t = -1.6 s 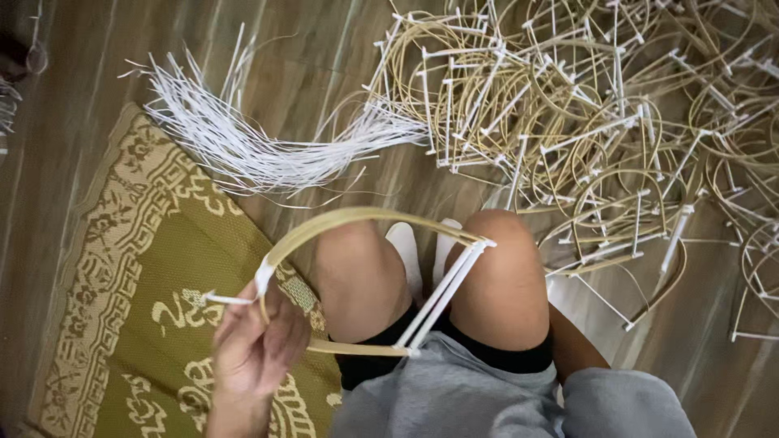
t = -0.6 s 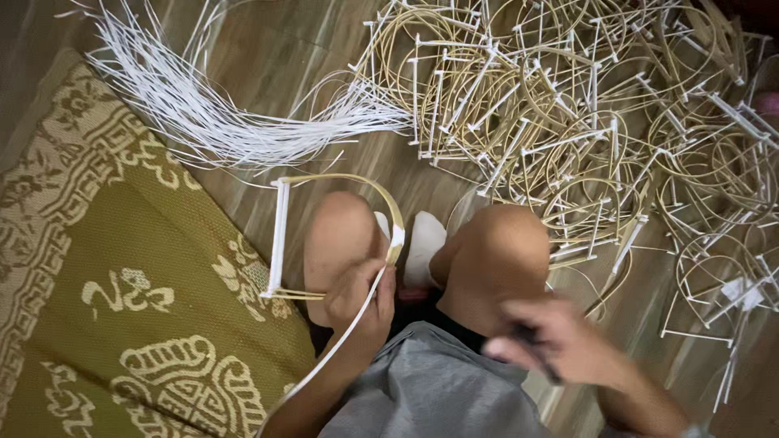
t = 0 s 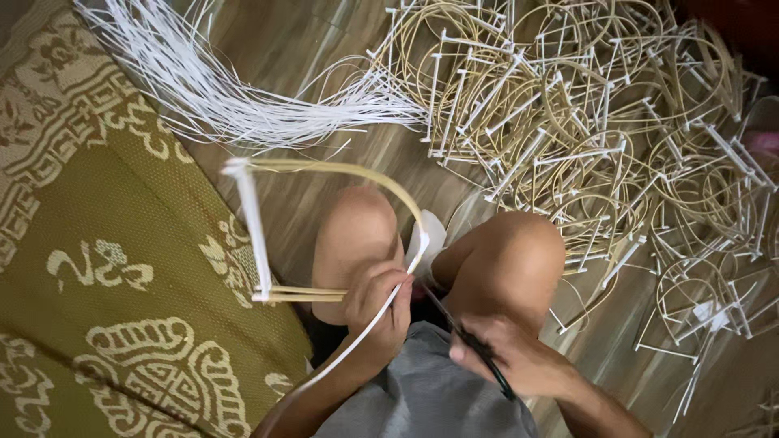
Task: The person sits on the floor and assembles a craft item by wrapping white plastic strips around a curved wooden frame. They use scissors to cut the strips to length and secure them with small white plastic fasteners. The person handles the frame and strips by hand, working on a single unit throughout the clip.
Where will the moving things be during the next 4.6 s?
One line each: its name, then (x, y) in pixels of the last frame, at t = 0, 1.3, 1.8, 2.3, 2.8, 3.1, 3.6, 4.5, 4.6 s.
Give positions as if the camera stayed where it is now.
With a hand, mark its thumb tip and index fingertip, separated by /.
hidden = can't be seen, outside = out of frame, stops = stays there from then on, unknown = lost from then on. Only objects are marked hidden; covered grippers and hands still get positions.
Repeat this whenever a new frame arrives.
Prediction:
curved wooden frame with white crossbars: (389, 186) (429, 177) (465, 201) (478, 213) (487, 212) (495, 214) (510, 215) (546, 196) (561, 204)
white plastic strip: (353, 344) (377, 342) (423, 370) (424, 368) (390, 254) (422, 221) (511, 191) (512, 284) (501, 284)
black scissors: (469, 341) (456, 310) (489, 347) (484, 347) (530, 290) hidden hidden hidden hidden
left hand: (411, 275)/(404, 273) (431, 272)/(427, 256) (470, 297)/(473, 294) (476, 293)/(478, 291) (473, 306)/(471, 305) (463, 295)/(466, 292) (491, 306)/(500, 298) (449, 295)/(450, 293) (449, 285)/(449, 294)
right hand: (448, 349)/(462, 348) (444, 319)/(455, 330) (480, 353)/(471, 363) (490, 346)/(479, 376) (533, 267)/(523, 276) (481, 287)/(486, 289) (560, 318)/(585, 281) (535, 297)/(519, 278) (515, 290)/(496, 246)

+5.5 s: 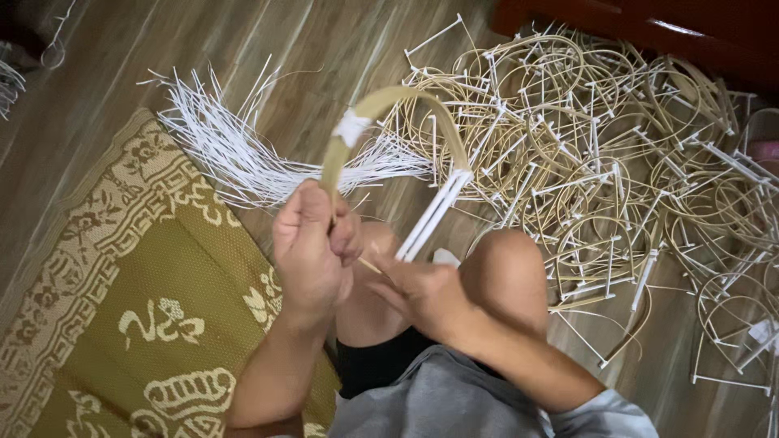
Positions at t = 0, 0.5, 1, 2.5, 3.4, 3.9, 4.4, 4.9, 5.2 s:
curved wooden frame with white crossbars: (375, 103) (387, 135) (478, 193) (488, 196) (551, 231) (510, 175) (451, 216) (508, 164) (522, 181)
white plastic strip: hidden hidden (446, 260) (436, 266) (449, 250) (418, 201) (431, 201) (435, 280) (437, 293)
left hand: (305, 191)/(335, 216) (325, 234)/(343, 255) (417, 251)/(411, 259) (421, 256)/(415, 269) (458, 267)/(459, 298) (436, 225)/(439, 247) (492, 267)/(495, 265) (447, 202)/(448, 219) (458, 230)/(461, 241)
right hand: (379, 285)/(376, 250) (407, 272)/(400, 243) (459, 270)/(447, 246) (454, 269)/(461, 278) (443, 231)/(442, 224) (469, 245)/(462, 221) (464, 263)/(466, 248) (480, 292)/(480, 277) (481, 251)/(487, 241)

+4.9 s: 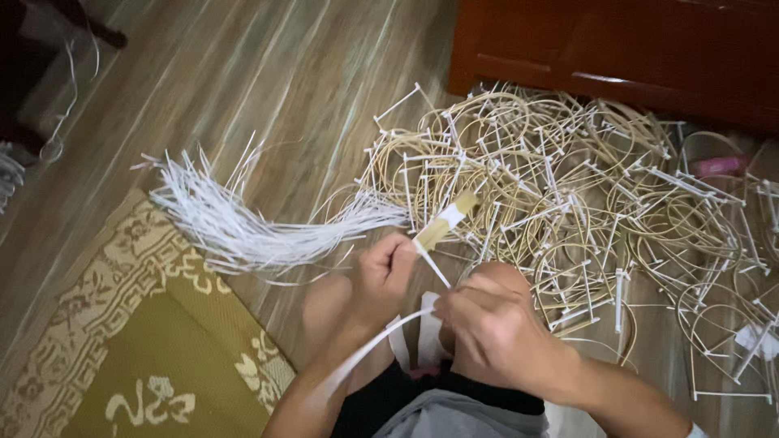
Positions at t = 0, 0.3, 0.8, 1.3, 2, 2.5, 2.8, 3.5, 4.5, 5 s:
curved wooden frame with white crossbars: (460, 208) (471, 222) (411, 191) (446, 205) (484, 224) (470, 185) (466, 181) (425, 178) (454, 203) (510, 247)
white plastic strip: (408, 319) (411, 331) (473, 290) (424, 281) (406, 253) (390, 312) (365, 295) (436, 263) (443, 278) (415, 265)
left hand: (412, 246)/(416, 262) (423, 270)/(427, 280) (382, 243)/(384, 255) (405, 264)/(407, 274) (425, 283)/(437, 284) (437, 278)/(447, 268) (438, 275)/(441, 270) (419, 257)/(408, 262) (426, 271)/(417, 291) (446, 301)/(456, 310)
right hand: (447, 324)/(443, 310) (444, 287)/(448, 278) (567, 334)/(533, 307) (450, 295)/(444, 296) (405, 238)/(402, 218) (423, 278)/(417, 250) (442, 277)/(420, 240) (472, 254)/(452, 261) (442, 292)/(440, 268) (405, 242)/(406, 235)

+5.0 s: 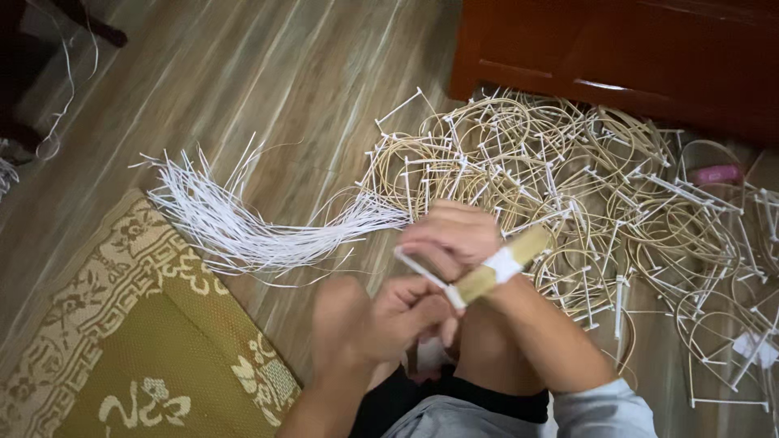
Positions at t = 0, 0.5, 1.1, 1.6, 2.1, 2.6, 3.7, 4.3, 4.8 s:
curved wooden frame with white crossbars: (517, 253) (482, 203) (432, 182) (450, 191) (515, 253) (477, 200) (454, 208) (310, 286) (396, 348)
white plastic strip: (421, 270) (397, 256) (436, 282) (452, 274) (425, 279) (417, 255) (412, 265) (386, 252) (464, 336)
left hand: (452, 307)/(462, 315) (441, 282)/(447, 271) (411, 259)/(412, 272) (414, 258)/(414, 275) (444, 307)/(450, 316) (434, 271)/(442, 272) (418, 276)/(402, 259) (337, 255)/(338, 254) (415, 329)/(397, 288)
right hand: (411, 246)/(412, 239) (474, 290)/(473, 252) (448, 267)/(441, 260) (479, 285)/(472, 245) (417, 256)/(414, 255) (473, 272)/(474, 240) (435, 266)/(426, 253) (532, 260)/(515, 248) (419, 320)/(405, 316)

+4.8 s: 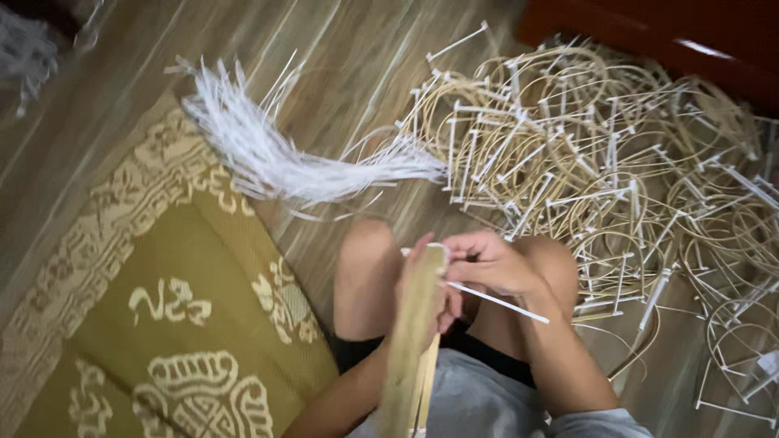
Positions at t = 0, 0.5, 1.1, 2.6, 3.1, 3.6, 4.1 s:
curved wooden frame with white crossbars: (420, 298) (451, 315) (444, 311) (431, 308) (441, 308) (460, 310) (454, 310)
white plastic strip: (493, 299) (503, 337) (462, 262) (460, 286) (469, 266) (468, 245) (474, 250)
left hand: (444, 283)/(430, 239) (440, 309)/(439, 295) (434, 331)/(432, 303) (450, 313)/(447, 296) (461, 297)/(449, 271) (477, 275)/(459, 259) (464, 277)/(459, 262)
right hand: (449, 275)/(434, 268) (465, 275)/(453, 270) (469, 277)/(458, 269) (475, 278)/(466, 268) (477, 278)/(465, 266) (491, 278)/(476, 264) (486, 281)/(474, 268)

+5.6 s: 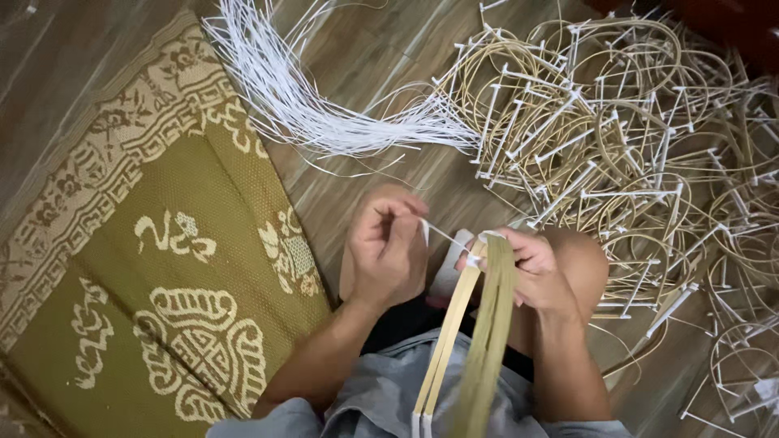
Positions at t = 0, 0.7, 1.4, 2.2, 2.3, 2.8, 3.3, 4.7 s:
curved wooden frame with white crossbars: (495, 292) (511, 302) (413, 281) (383, 47) (422, 67) (448, 92) (470, 73) (421, 72)
white plastic strip: (446, 237) (462, 255) (388, 218) (378, 96) (414, 112) (437, 129) (443, 123) (406, 133)
black scissors: hidden hidden hidden (543, 311) (534, 305) (544, 303) (545, 295) hidden
left hand: (409, 212)/(410, 214) (437, 258)/(442, 248) (377, 217)/(371, 191) (393, 141)/(396, 144) (419, 150)/(423, 144) (438, 146)/(445, 146) (440, 127)/(448, 131) (435, 126)/(428, 118)
right hand: (484, 261)/(472, 250) (457, 284)/(450, 251) (449, 279)/(438, 236) (562, 280)/(554, 282) (527, 308)/(537, 305) (531, 307)/(563, 295) (526, 293)/(543, 289) (530, 337)/(543, 332)

